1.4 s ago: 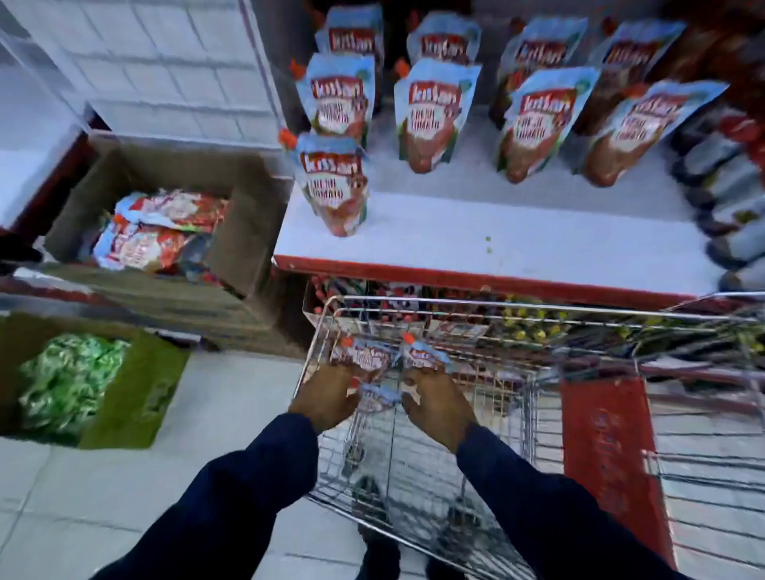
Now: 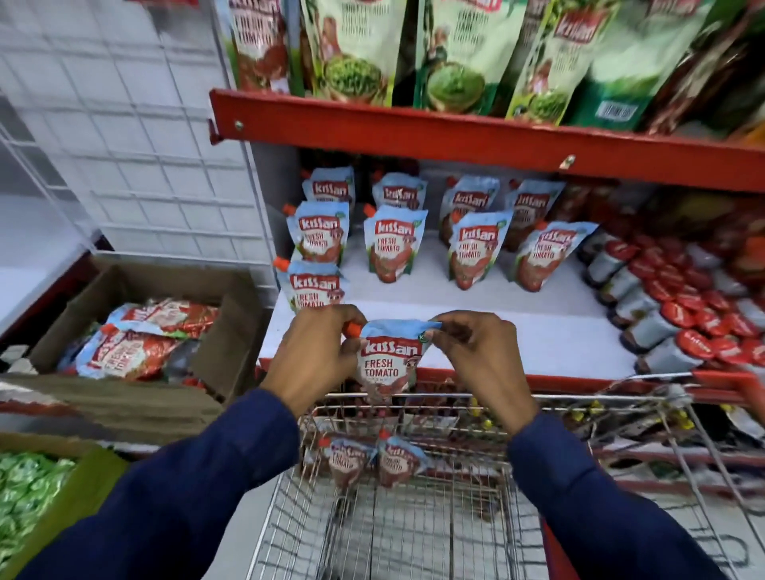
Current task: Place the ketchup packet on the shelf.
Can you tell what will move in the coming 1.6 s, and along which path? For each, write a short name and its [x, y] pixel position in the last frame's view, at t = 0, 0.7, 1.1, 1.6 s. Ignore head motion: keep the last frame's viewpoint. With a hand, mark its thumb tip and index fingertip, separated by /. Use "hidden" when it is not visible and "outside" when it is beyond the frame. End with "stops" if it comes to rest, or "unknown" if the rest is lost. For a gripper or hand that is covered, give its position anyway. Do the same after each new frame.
Kissan tomato ketchup pouch: [388, 356] [401, 290] [400, 295] [402, 297]
left hand: [360, 340]/[364, 328] [371, 260]/[371, 254] [373, 267]/[373, 255] [384, 283]/[389, 248]
right hand: [432, 331]/[429, 327] [434, 267]/[433, 263] [435, 273]/[433, 268] [437, 290]/[442, 267]

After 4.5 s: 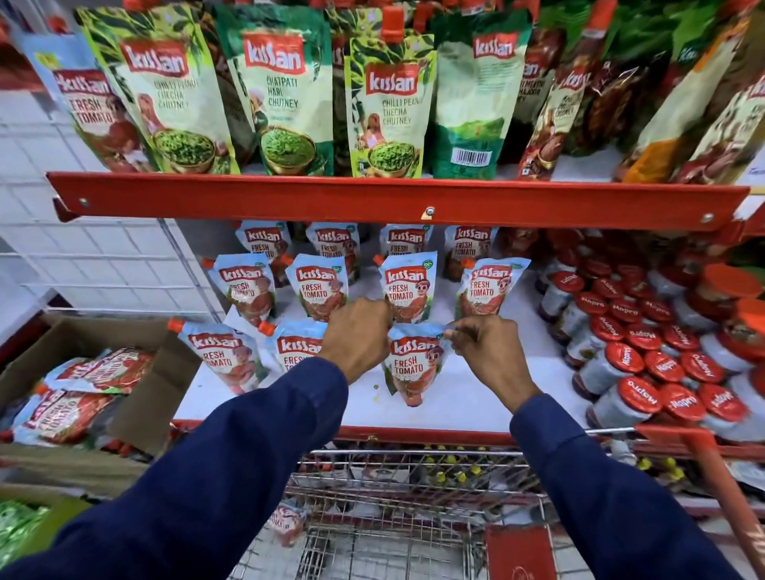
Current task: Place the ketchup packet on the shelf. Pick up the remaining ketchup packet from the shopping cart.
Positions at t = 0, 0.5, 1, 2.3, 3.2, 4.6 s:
Kissan tomato ketchup pouch: [286, 521] [286, 521] [286, 521] [273, 516] [357, 523] [518, 370]
left hand: [380, 331]/[382, 326] [385, 334]/[384, 320] [394, 343]/[392, 311] [238, 528]/[263, 474] [336, 511]/[346, 488] [499, 338]/[493, 332]
right hand: [451, 328]/[449, 334] [446, 336]/[441, 329] [454, 348]/[458, 330] [299, 525]/[301, 489] [402, 481]/[390, 480] [557, 339]/[550, 335]

